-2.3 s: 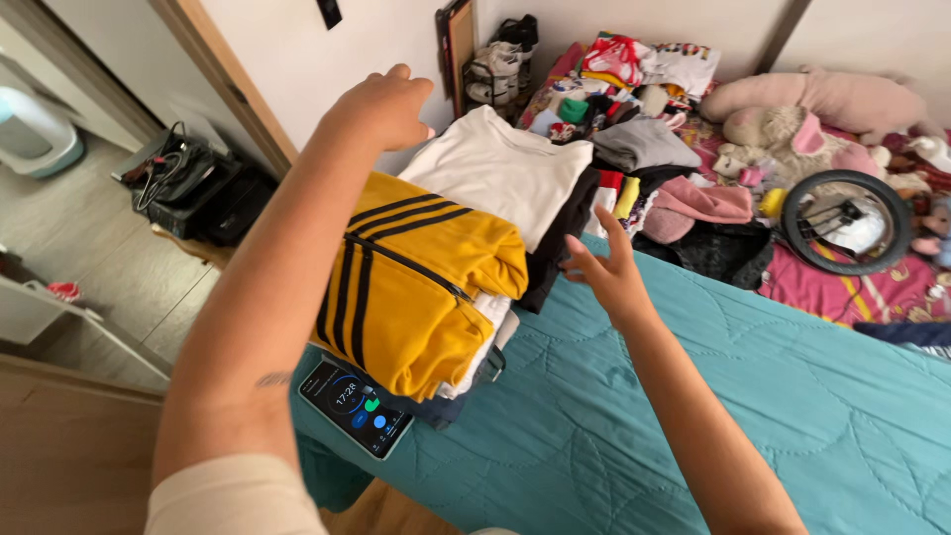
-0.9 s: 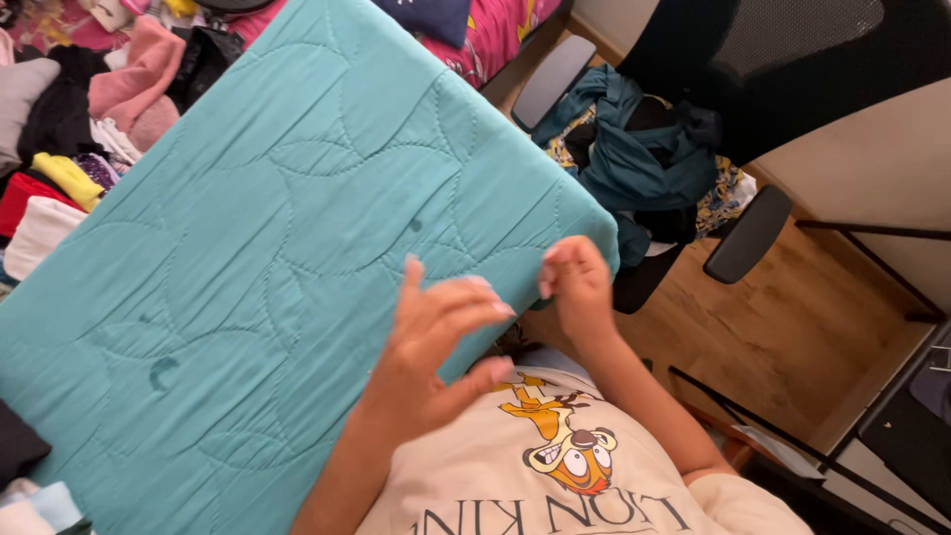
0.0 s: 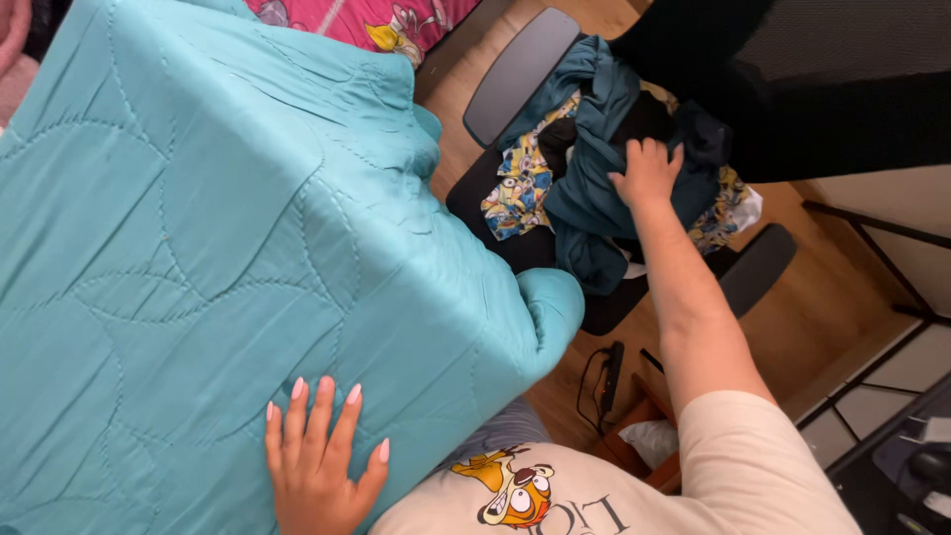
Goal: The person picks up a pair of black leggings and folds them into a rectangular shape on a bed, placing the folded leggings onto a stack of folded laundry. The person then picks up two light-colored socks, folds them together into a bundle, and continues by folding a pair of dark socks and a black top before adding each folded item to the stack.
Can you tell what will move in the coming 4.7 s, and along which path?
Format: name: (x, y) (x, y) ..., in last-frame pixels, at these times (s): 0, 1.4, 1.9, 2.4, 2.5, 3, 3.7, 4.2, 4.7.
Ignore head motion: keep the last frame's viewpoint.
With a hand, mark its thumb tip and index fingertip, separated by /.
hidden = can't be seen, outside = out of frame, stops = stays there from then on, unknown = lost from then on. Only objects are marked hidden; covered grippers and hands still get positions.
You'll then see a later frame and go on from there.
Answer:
black long garment: (645, 122) (690, 126) (489, 257) outside (69, 531) (58, 517) (91, 531) outside (92, 498)
left hand: (381, 440)/(355, 396) (379, 433)/(358, 393) (366, 460)/(330, 419) outside outside outside outside outside outside
right hand: (611, 174)/(631, 146) (843, 88)/(814, 60) unknown

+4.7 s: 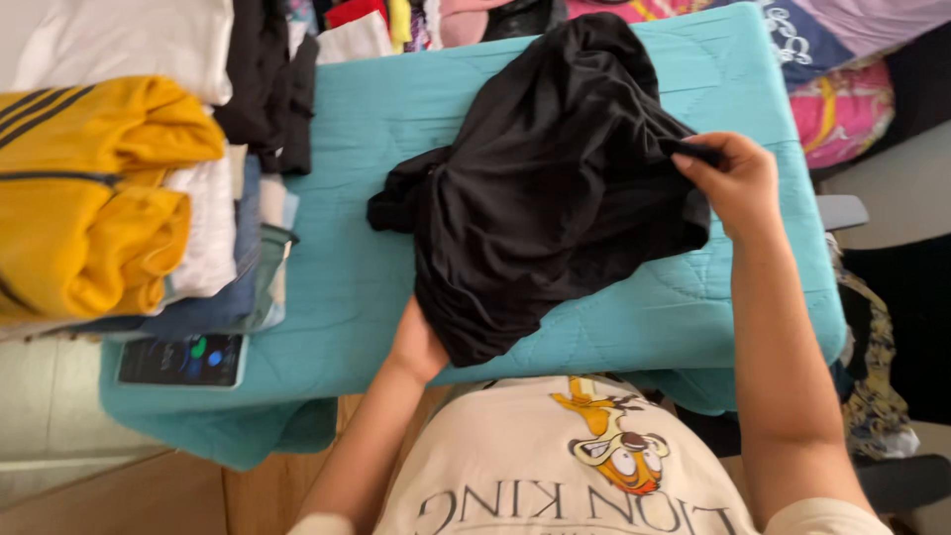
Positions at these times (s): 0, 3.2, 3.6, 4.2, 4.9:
black long garment: (550, 186) (570, 177) (578, 259) (569, 238) (564, 221)
left hand: (416, 302)/(443, 269) (215, 323)/(272, 297) (256, 418)/(288, 431) (285, 269)/(291, 268) (499, 203)/(492, 164)

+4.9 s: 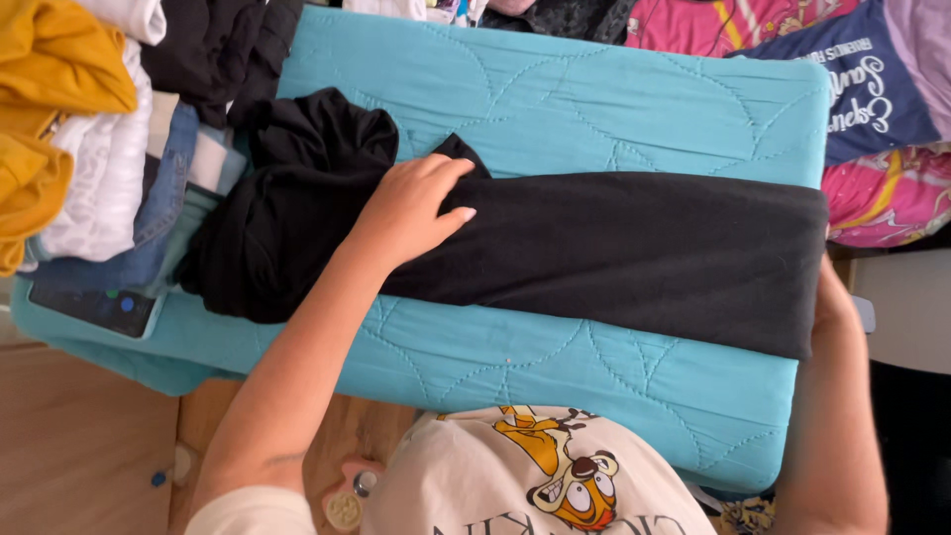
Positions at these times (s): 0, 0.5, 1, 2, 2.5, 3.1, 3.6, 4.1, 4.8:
black long garment: (535, 242) (556, 237) (484, 249) (406, 303) (425, 257) (411, 250) (429, 251) (461, 241) (472, 244)
left hand: (461, 210)/(465, 164) (420, 192)/(406, 160) (259, 290)/(205, 260) (274, 283)/(256, 223) (280, 256)/(288, 254) (233, 146)/(232, 137) (217, 174)/(202, 152) (248, 157)/(241, 159) (273, 161)/(265, 160)
right hand: (820, 215)/(778, 221) (892, 235)/(895, 250) unknown

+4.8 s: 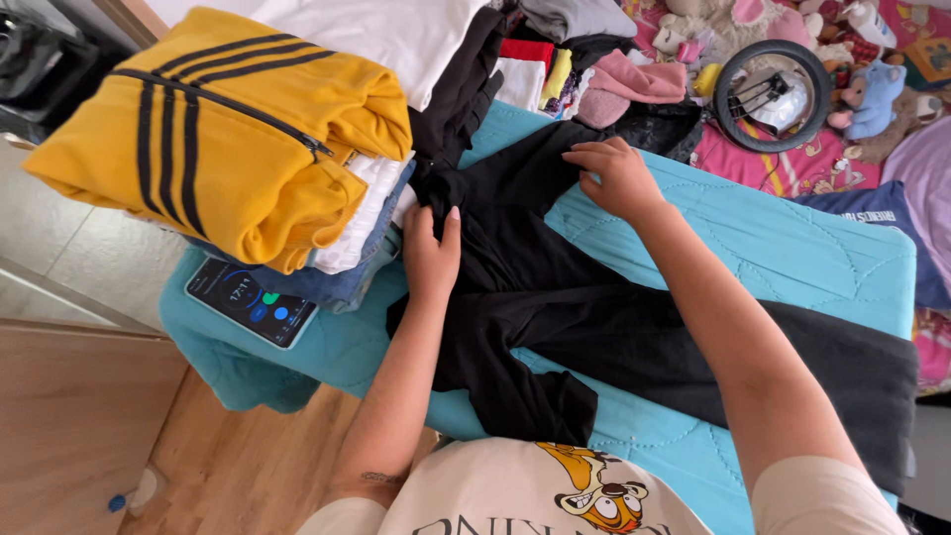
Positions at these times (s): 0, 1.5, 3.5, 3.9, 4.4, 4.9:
black long garment: (609, 320) (601, 346) (614, 314) (618, 308) (645, 320) (658, 327)
left hand: (452, 209)/(439, 207) (438, 277)/(438, 248) (463, 230)/(441, 203) (456, 211)/(456, 176) (556, 171)/(558, 126) (495, 145)/(502, 145)
right hand: (585, 173)/(568, 158) (572, 296)/(551, 269) (696, 84)/(721, 57) (650, 118)/(646, 116) (509, 217)/(501, 197) (572, 220)/(549, 210)

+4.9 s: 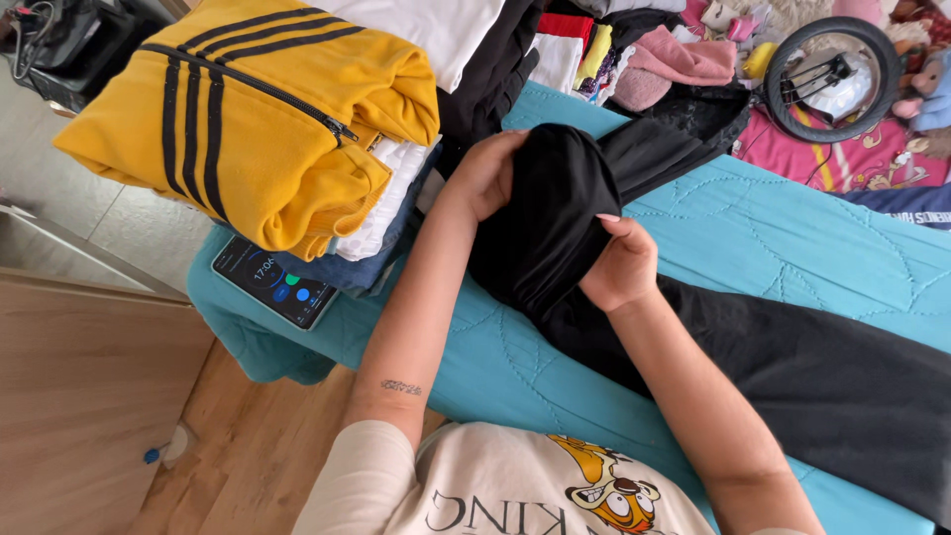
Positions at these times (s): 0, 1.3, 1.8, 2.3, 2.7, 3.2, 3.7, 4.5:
black long garment: (691, 334) (610, 311) (625, 300) (642, 313) (654, 323) (668, 313) (681, 344) (699, 333)
left hand: (527, 133)/(534, 132) (490, 132)/(512, 121) (469, 155)/(486, 140) (471, 166)/(485, 150) (514, 242)/(457, 217) (507, 225)/(495, 208) (544, 266)/(578, 223) (578, 285)/(596, 265)
right hand: (606, 218)/(581, 207) (634, 136)/(616, 159) (757, 96)/(742, 71) (742, 129)/(753, 106) (695, 138)/(706, 151) (711, 50)/(717, 7) (705, 368)/(673, 338) (878, 371)/(894, 354)

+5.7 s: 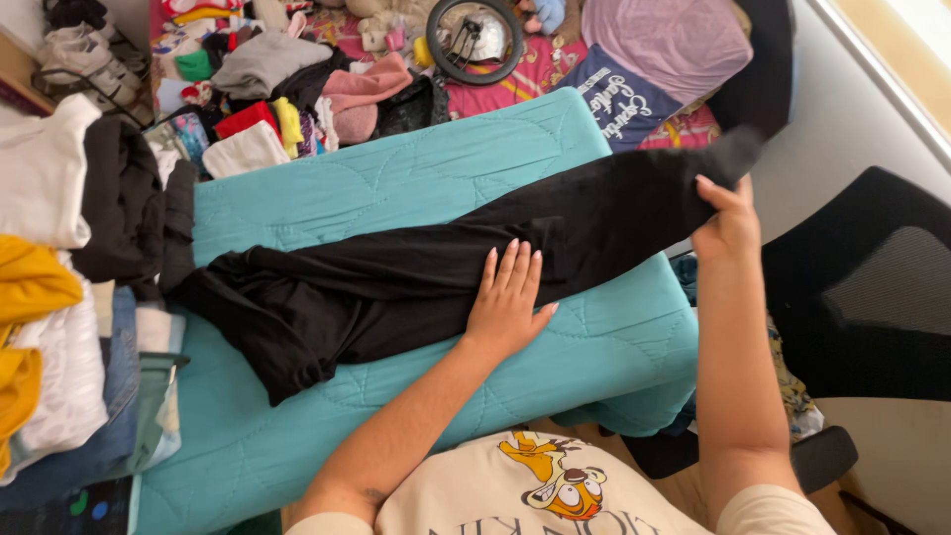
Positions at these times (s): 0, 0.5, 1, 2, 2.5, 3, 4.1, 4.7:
black long garment: (475, 267) (407, 297) (396, 290) (396, 289) (423, 281) (534, 275) (470, 284) (193, 291)
left hand: (556, 307)/(539, 255) (491, 362)/(473, 306) (481, 361)/(455, 309) (373, 283)/(356, 258) (447, 294)/(418, 256) (414, 260)/(481, 242) (408, 273)/(413, 269) outside/(121, 221)
right hand: (694, 180)/(724, 156) (520, 294)/(519, 267) (525, 275)/(537, 234) (520, 263)/(533, 228) (567, 249)/(556, 203) (619, 247)/(606, 183) (537, 288)/(529, 236) (357, 277)/(297, 200)

